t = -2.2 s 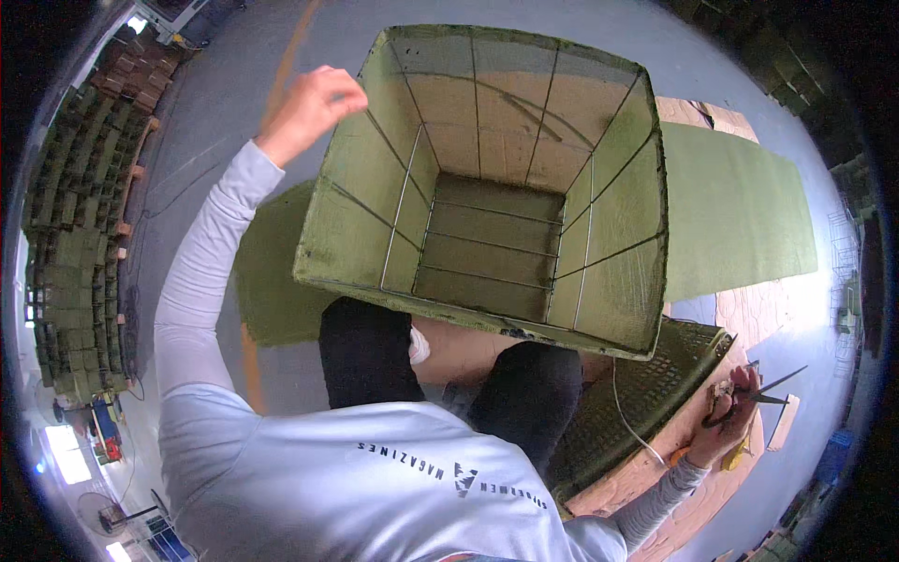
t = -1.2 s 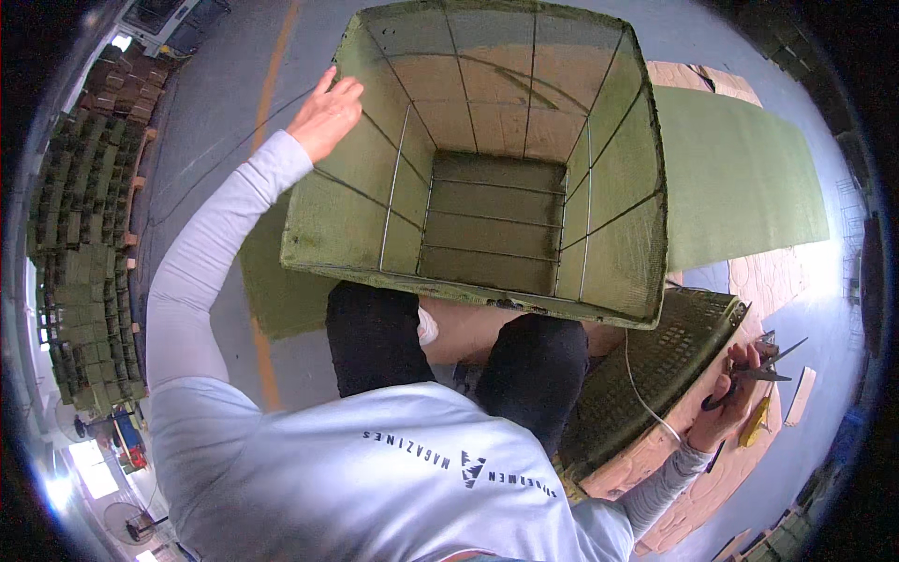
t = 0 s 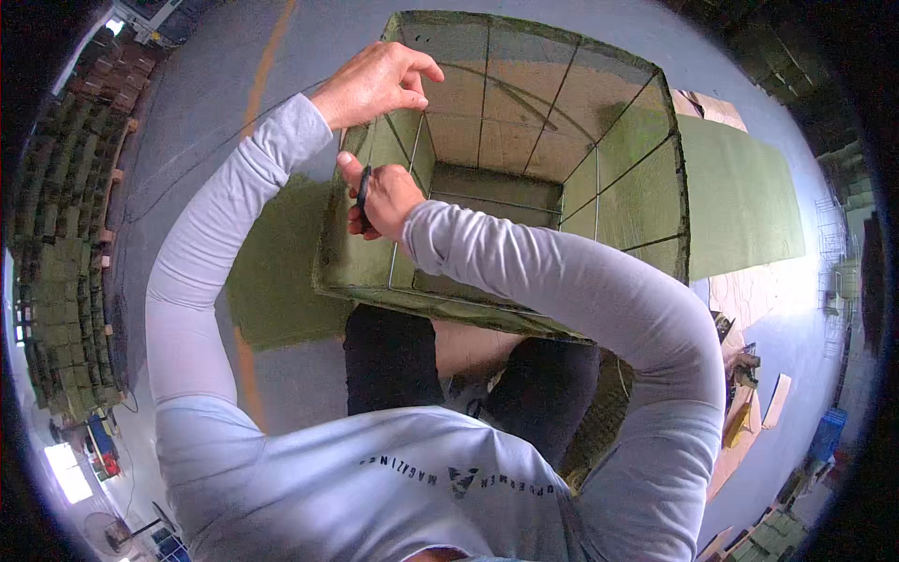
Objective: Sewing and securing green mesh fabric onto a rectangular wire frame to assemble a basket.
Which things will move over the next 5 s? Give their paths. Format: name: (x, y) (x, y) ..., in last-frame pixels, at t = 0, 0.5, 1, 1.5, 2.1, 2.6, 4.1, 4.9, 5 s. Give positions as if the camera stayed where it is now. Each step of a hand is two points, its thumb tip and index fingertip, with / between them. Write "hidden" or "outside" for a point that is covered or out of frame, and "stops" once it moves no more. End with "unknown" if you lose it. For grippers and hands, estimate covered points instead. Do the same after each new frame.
black-handled scissors: (365, 197) (353, 194) (375, 206) (587, 195) (610, 216) (456, 279) (346, 245) (693, 258) (690, 260)
left hand: (423, 100)/(435, 79) (425, 105)/(437, 85) (413, 81)/(423, 69) (263, 157)/(261, 153) (368, 172)/(361, 169) (399, 152)/(408, 132) (408, 138)/(424, 125) (367, 48)/(354, 30) (392, 28)/(382, 2)
right hand: (336, 158)/(355, 206) (330, 158)/(353, 210) (355, 162)/(367, 204) (586, 178)/(551, 207) (594, 223)/(562, 232) (407, 272)/(456, 297) (325, 210)/(351, 257) (633, 279)/(662, 251) (631, 283)/(659, 258)

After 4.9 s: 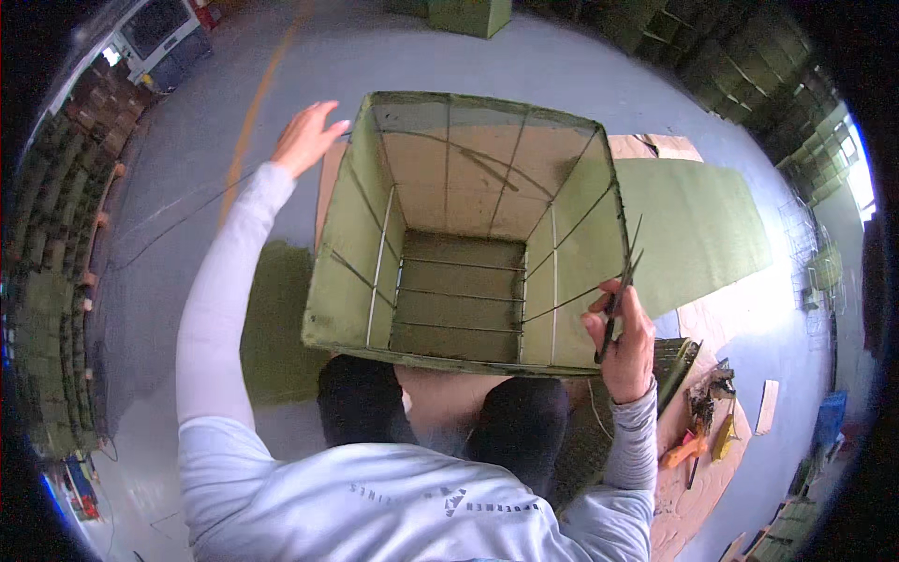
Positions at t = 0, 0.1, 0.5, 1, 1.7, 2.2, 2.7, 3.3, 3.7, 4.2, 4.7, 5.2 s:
green mesh wire-frame basket: (469, 242) (465, 238) (473, 238) (474, 244) (473, 250) (485, 253) (485, 246) (485, 246) (472, 255) (465, 283) (454, 278) (448, 288)
black-handled scissors: (621, 288) (620, 291) (622, 289) (616, 298) (655, 292) (721, 396) (654, 531) (654, 532) hidden hidden hidden hidden
left hand: (341, 124)/(329, 106) (363, 105)/(354, 80) (360, 99)/(362, 99) (373, 93)/(373, 89) (466, 108)/(457, 92) (531, 163)/(523, 115) (510, 383)/(528, 346) (430, 372)/(436, 328) (441, 390)/(436, 374) (431, 326)/(450, 307) (460, 396)/(460, 353) (375, 371)/(372, 327)
right hand: (580, 317)/(605, 288) (579, 321)/(603, 295) (579, 327)/(603, 303) (575, 327)/(600, 304) (636, 319)/(623, 296) (701, 377)/(725, 371) (646, 524)/(639, 527) (594, 409)/(624, 369) (500, 400)/(533, 380) (547, 287)/(542, 266) (461, 388)/(484, 367) (475, 385)/(501, 341)

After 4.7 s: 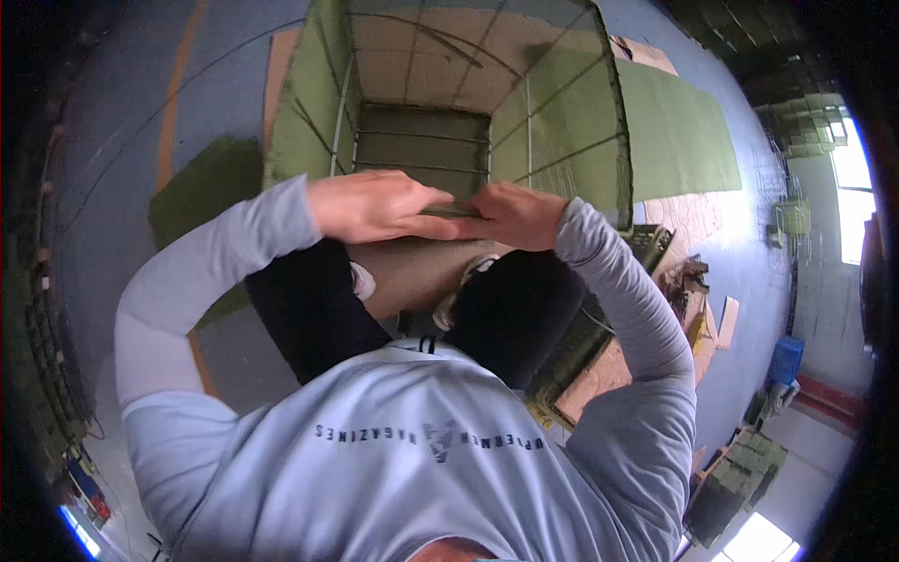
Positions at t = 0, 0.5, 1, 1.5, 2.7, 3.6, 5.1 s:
green mesh wire-frame basket: (438, 112) (436, 114) (456, 90) (464, 101) (426, 80) (435, 73) (449, 91)
left hand: (451, 235)/(442, 198) (350, 211)/(346, 162) (431, 217)/(388, 221) (335, 42)/(306, 4) (249, 77)/(229, 99) (297, 23)/(282, 10) (448, 171)/(431, 122)
right hand: (448, 234)/(468, 216) (467, 224)/(494, 174) (506, 150)/(529, 185) (654, 142)/(666, 139) (584, 4)/(591, 3) (577, 98)/(595, 69) (439, 166)/(461, 131)

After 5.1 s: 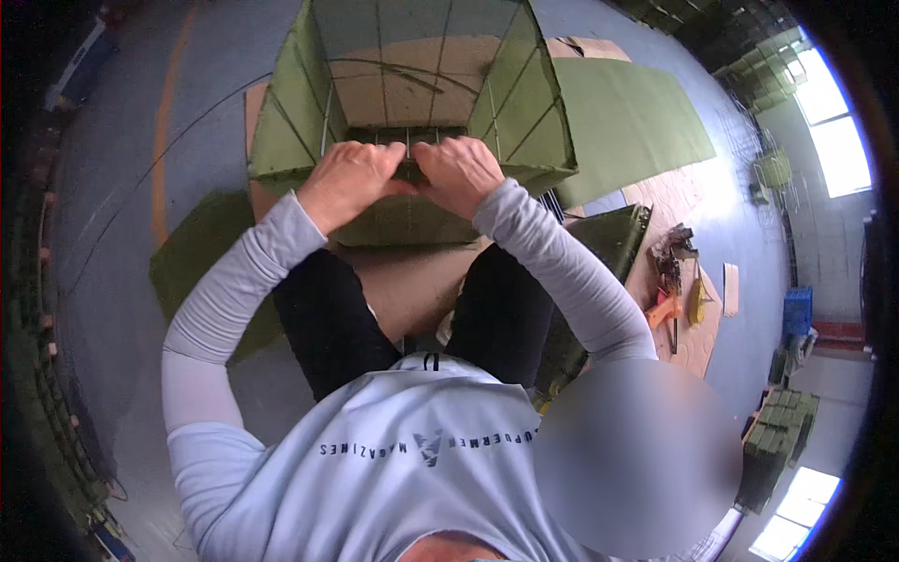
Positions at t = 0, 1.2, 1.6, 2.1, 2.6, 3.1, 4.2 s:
green mesh wire-frame basket: (407, 115) (419, 115) (431, 111) (431, 111) (431, 111) (433, 118) (418, 114)
black-handled scissors: hidden hidden hidden hidden (640, 382) (646, 387) (595, 210)
left hand: (417, 185)/(395, 145) (375, 156)/(323, 176) (458, 167)/(463, 152) (547, 160)/(532, 161) (523, 136)/(509, 140) (544, 148)/(525, 157) (541, 123)/(529, 139)
right hand: (410, 184)/(424, 149) (520, 172)/(529, 167) (603, 228)/(600, 218) (662, 359)/(663, 355) (634, 383)/(635, 395) (641, 388)/(650, 393) (597, 237)/(609, 233)

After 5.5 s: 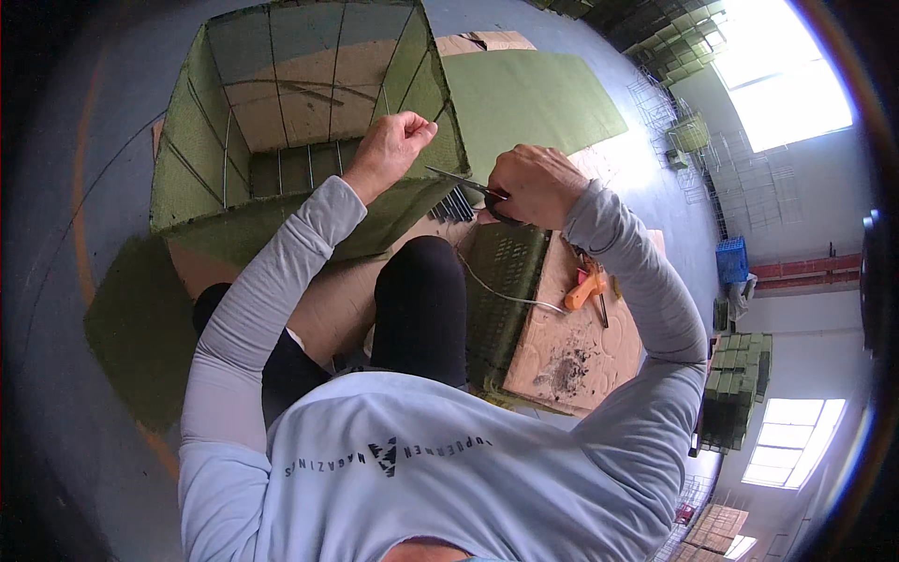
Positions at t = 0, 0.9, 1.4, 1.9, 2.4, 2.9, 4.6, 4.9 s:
black-handled scissors: (480, 188) (608, 271) (594, 362) (574, 368) (578, 353) hidden hidden hidden
left hand: (435, 126)/(426, 135) (430, 146)/(419, 153) (426, 138)/(425, 131) (426, 175)/(418, 169) (439, 178)/(432, 167) (412, 138)/(407, 135) (154, 99)/(152, 99) (183, 121)/(162, 107)
right hand: (485, 219)/(501, 191) (586, 267)/(595, 267) (577, 364)/(586, 368) (563, 373)/(575, 376) (578, 352)/(582, 354) (473, 196)/(482, 161) (414, 106)/(434, 78) (444, 123)/(455, 105)

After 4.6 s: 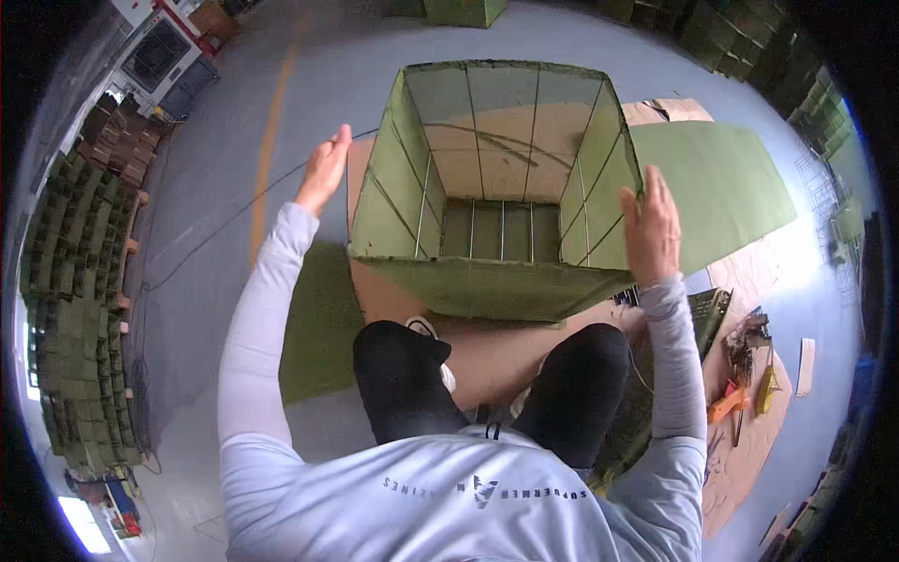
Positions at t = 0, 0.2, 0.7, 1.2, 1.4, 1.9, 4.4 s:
green mesh wire-frame basket: (497, 197) (506, 191) (500, 190) (504, 204) (501, 202) (497, 193) (511, 180)
left hand: (358, 133)/(354, 130) (385, 157)/(364, 138) (374, 129)/(360, 143) (384, 115)/(360, 117) (384, 124)/(354, 113) (391, 111)/(374, 111) (497, 64)/(480, 53)
right hand: (609, 197)/(628, 170) (634, 213)/(645, 195) (633, 212)/(638, 192) (643, 229)/(643, 202) (643, 225)/(641, 201) (640, 220)/(646, 196) (699, 469)/(706, 472)

